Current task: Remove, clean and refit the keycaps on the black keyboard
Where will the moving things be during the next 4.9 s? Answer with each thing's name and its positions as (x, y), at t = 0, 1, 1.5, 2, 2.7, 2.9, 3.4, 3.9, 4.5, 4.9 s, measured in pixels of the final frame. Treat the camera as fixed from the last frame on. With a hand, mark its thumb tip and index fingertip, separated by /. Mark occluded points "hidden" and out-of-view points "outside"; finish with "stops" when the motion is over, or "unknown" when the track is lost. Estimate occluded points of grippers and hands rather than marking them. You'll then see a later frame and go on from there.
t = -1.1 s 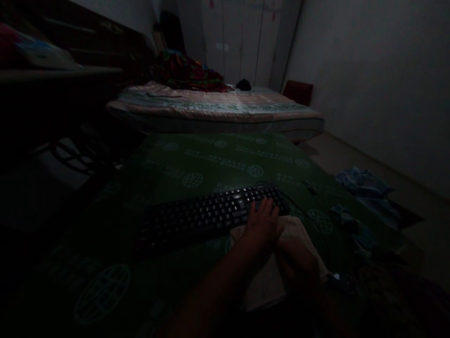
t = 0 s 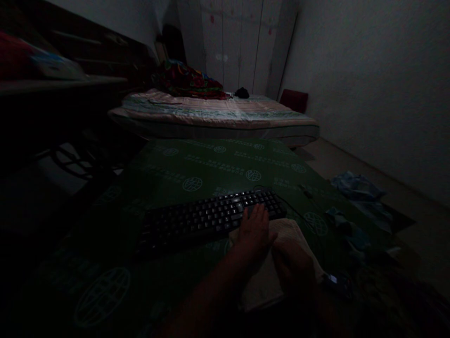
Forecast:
left hand: (277, 233)/(269, 213) (275, 230)/(269, 211) (274, 229)/(269, 208) (275, 227)/(268, 205) (275, 226)/(269, 203) (274, 225)/(269, 201) (275, 222)/(268, 201) (274, 223)/(270, 208) (268, 248)/(267, 228) (193, 273)/(194, 252)

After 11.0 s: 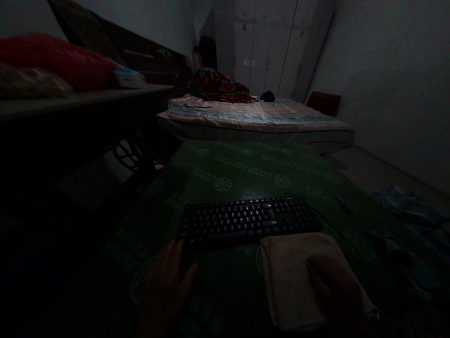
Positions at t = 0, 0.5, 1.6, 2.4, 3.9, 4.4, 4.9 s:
black keyboard: (250, 219) (250, 219) (250, 219) (250, 219) (251, 222) (257, 218) (261, 217)
left hand: (192, 264)/(182, 242) (191, 264)/(182, 242) (191, 262)/(182, 242) (191, 263)/(182, 242) (192, 208)/(191, 202) (202, 206)/(202, 201) (204, 207)/(204, 199)

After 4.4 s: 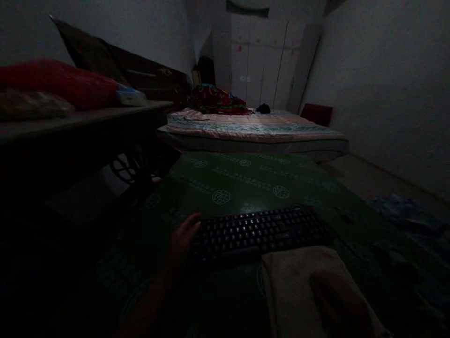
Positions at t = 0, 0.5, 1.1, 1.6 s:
right hand: (316, 285)/(312, 280) (315, 282)/(310, 282) (317, 289)/(313, 282) (320, 297)/(314, 284)

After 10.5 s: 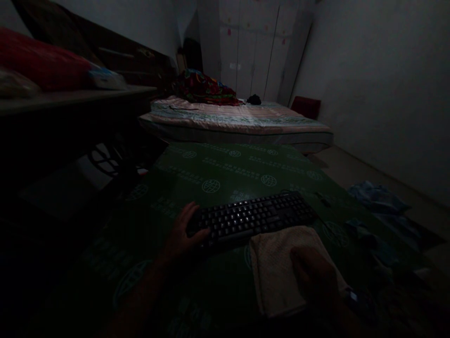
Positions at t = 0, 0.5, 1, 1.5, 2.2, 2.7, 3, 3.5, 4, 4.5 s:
left hand: (209, 228)/(202, 208) (209, 233)/(200, 207) (203, 242)/(198, 208) (202, 247)/(199, 211) (202, 251)/(200, 211) (200, 252)/(200, 212) (196, 255)/(194, 213) stops
right hand: (295, 256)/(291, 258) (295, 254)/(291, 258) (295, 254)/(291, 254) (294, 254)/(290, 254) (298, 247)/(294, 245) (306, 214)/(317, 204) (304, 208)/(315, 202) (301, 209)/(310, 204) stops

